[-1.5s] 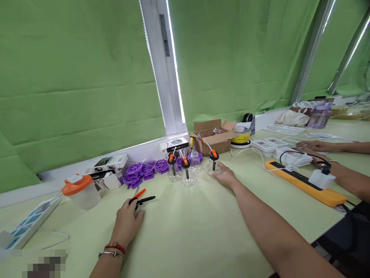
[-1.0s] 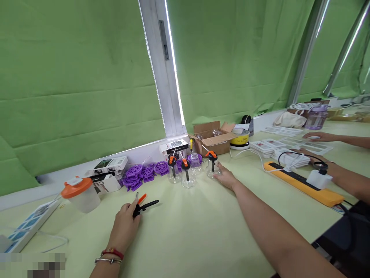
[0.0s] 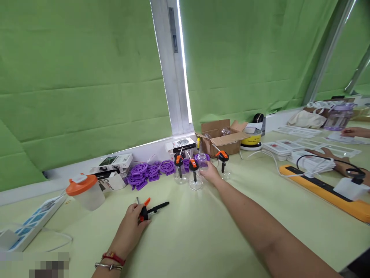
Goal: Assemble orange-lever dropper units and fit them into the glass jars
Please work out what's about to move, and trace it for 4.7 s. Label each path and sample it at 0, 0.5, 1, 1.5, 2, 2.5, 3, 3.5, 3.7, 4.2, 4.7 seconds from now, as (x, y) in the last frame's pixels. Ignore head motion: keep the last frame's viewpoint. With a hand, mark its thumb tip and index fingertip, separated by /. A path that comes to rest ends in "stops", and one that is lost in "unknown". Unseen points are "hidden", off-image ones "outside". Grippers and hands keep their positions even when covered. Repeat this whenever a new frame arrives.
black pump unit with orange lever: (146, 212) (148, 212) (146, 205) (154, 208) (159, 212) (171, 219) (170, 222) (171, 226) (171, 226) (170, 228) (172, 223)
clear glass jar: (202, 162) (204, 160) (207, 163) (192, 203) (193, 204) (190, 214) (186, 220) (185, 222) (184, 223) (183, 224) (188, 221)
left hand: (147, 219)/(147, 208) (148, 219)/(148, 209) (151, 209)/(146, 200) (160, 213)/(152, 202) (165, 220)/(158, 207) (181, 228)/(172, 214) (180, 232)/(170, 221) (166, 212)/(174, 217) (168, 212)/(173, 220) (169, 213)/(175, 218) (176, 215)/(176, 214)
right hand: (200, 170)/(204, 161) (201, 164)/(206, 155) (202, 173)/(209, 156) (199, 211)/(194, 197) (201, 210)/(192, 197) (194, 222)/(186, 207) (193, 229)/(187, 215) (194, 227)/(187, 217) (194, 225)/(184, 215) (192, 229)/(181, 216) (192, 233)/(182, 202)

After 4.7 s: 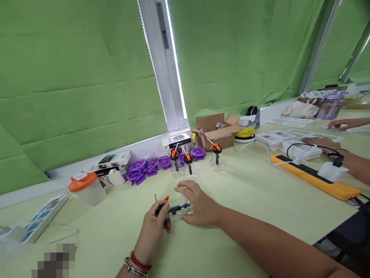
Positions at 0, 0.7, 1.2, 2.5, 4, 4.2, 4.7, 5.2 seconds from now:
black pump unit with orange lever: (166, 210) (161, 208) stops
clear glass jar: (181, 208) (179, 203) (179, 202) (179, 201) (178, 199) (178, 199) (178, 201) (181, 202)
left hand: (170, 203)/(171, 202) (164, 203)/(165, 200) stops
right hand: (185, 218)/(175, 191) (186, 200)/(182, 191) (189, 190)/(183, 184) (189, 199)/(182, 186) (190, 195)/(182, 187) (191, 207)/(181, 182) (188, 197)/(182, 188) (188, 186)/(186, 203)

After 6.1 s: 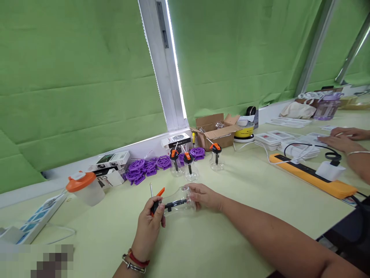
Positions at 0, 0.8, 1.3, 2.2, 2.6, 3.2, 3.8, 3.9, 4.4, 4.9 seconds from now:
black pump unit with orange lever: (161, 206) (159, 206) (160, 207) (161, 207) (161, 207) (159, 206) (194, 171) (203, 159) (204, 156) (202, 155)
clear glass jar: (181, 201) (179, 201) (179, 201) (181, 201) (181, 201) (181, 204) (201, 175) (205, 169) (205, 167) (203, 166)
left hand: (164, 203)/(162, 200) (162, 201)/(161, 199) (163, 201)/(162, 201) (163, 201)/(163, 202) (163, 202)/(163, 204) (164, 204)/(160, 199) (165, 208)/(149, 190) stops
right hand: (189, 195)/(182, 191) (189, 213)/(180, 183) (188, 203)/(181, 187) (186, 191)/(184, 194) (186, 189)/(184, 195) (188, 207)/(180, 185) (197, 178)/(197, 163) (201, 170)/(205, 155) (202, 169)/(206, 157) (200, 167)/(207, 154)

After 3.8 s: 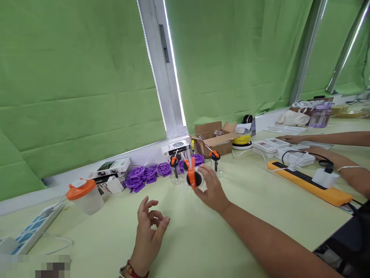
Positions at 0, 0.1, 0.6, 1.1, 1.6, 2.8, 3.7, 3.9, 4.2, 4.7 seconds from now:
black pump unit with orange lever: (194, 178) (202, 167) (204, 164) (201, 162) stops
clear glass jar: (200, 182) (204, 176) (204, 175) stops
black pump unit with orange lever: (187, 165) (187, 165) (187, 165) (187, 165) (187, 165) (187, 165) (185, 181) (188, 203) (163, 211) (162, 218)
clear glass jar: (190, 180) (190, 180) (190, 180) (190, 180) (190, 180) (190, 180) (188, 196) (191, 221) (171, 229) (168, 256)
left hand: (165, 216)/(150, 197) (162, 213)/(147, 197) (161, 211)/(148, 197) (160, 211)/(149, 197) (157, 209)/(144, 197) (161, 228)/(152, 214) (156, 221)/(151, 207) (162, 216)/(157, 203) (172, 210)/(164, 201) (168, 213)/(167, 216)
right hand: (196, 185)/(197, 170) (201, 177)/(204, 162) (201, 176)/(205, 164) (199, 174)/(207, 161) (200, 175)/(207, 159) (193, 219)/(194, 197) (187, 197)/(189, 186) (191, 226)/(188, 207) (174, 236)/(179, 224) (185, 186)/(189, 200)

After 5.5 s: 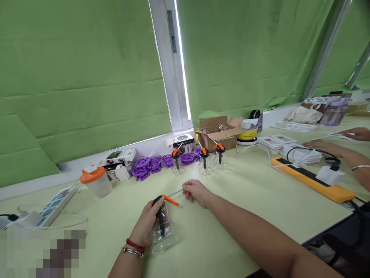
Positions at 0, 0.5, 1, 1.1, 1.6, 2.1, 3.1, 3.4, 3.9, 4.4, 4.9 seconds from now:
black pump unit with orange lever: (159, 206) (158, 204) (157, 204) (157, 204) (151, 203) (154, 202) (153, 205) (152, 204) (155, 206) (153, 206) (148, 204)
clear glass jar: (163, 233) (162, 230) (159, 230) (158, 230) (156, 223) (158, 226) (172, 201) (172, 201) (171, 206) (175, 204) (218, 176)
left hand: (164, 197)/(164, 206) (164, 194)/(162, 204) (160, 194)/(162, 204) (160, 194)/(162, 205) (154, 192)/(155, 202) (155, 192)/(158, 201) (149, 192)/(151, 206) (148, 192)/(152, 205) (152, 192)/(154, 208) (149, 192)/(150, 208) (144, 192)/(146, 205)
right hand: (181, 185)/(184, 189) (176, 185)/(181, 189) (176, 188)/(179, 185) (177, 186)/(179, 186) (178, 192)/(179, 190) (178, 185)/(179, 185) (175, 221)/(172, 190) (177, 213)/(172, 194) (178, 218)/(166, 206) (181, 213)/(171, 197) (217, 186)/(223, 174)

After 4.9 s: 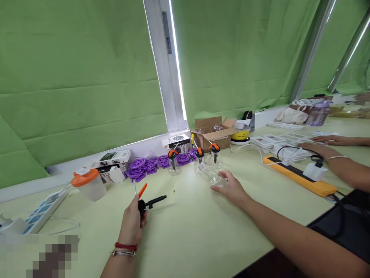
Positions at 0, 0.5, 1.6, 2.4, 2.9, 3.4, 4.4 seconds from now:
black pump unit with orange lever: (144, 205) (148, 208) (152, 204) (164, 198) (164, 200) (165, 201) (167, 204)
left hand: (140, 194)/(142, 206) (144, 194)/(145, 209) (146, 196)/(149, 197) (178, 220)/(158, 188) (178, 219)/(161, 190) (176, 214)/(164, 194) (180, 213)/(162, 191)
right hand: (213, 186)/(219, 173) (216, 182)/(224, 170) (166, 211)/(166, 215) (167, 203)/(167, 212) (166, 205)/(168, 212) (168, 205)/(169, 211) (171, 204)/(171, 211)

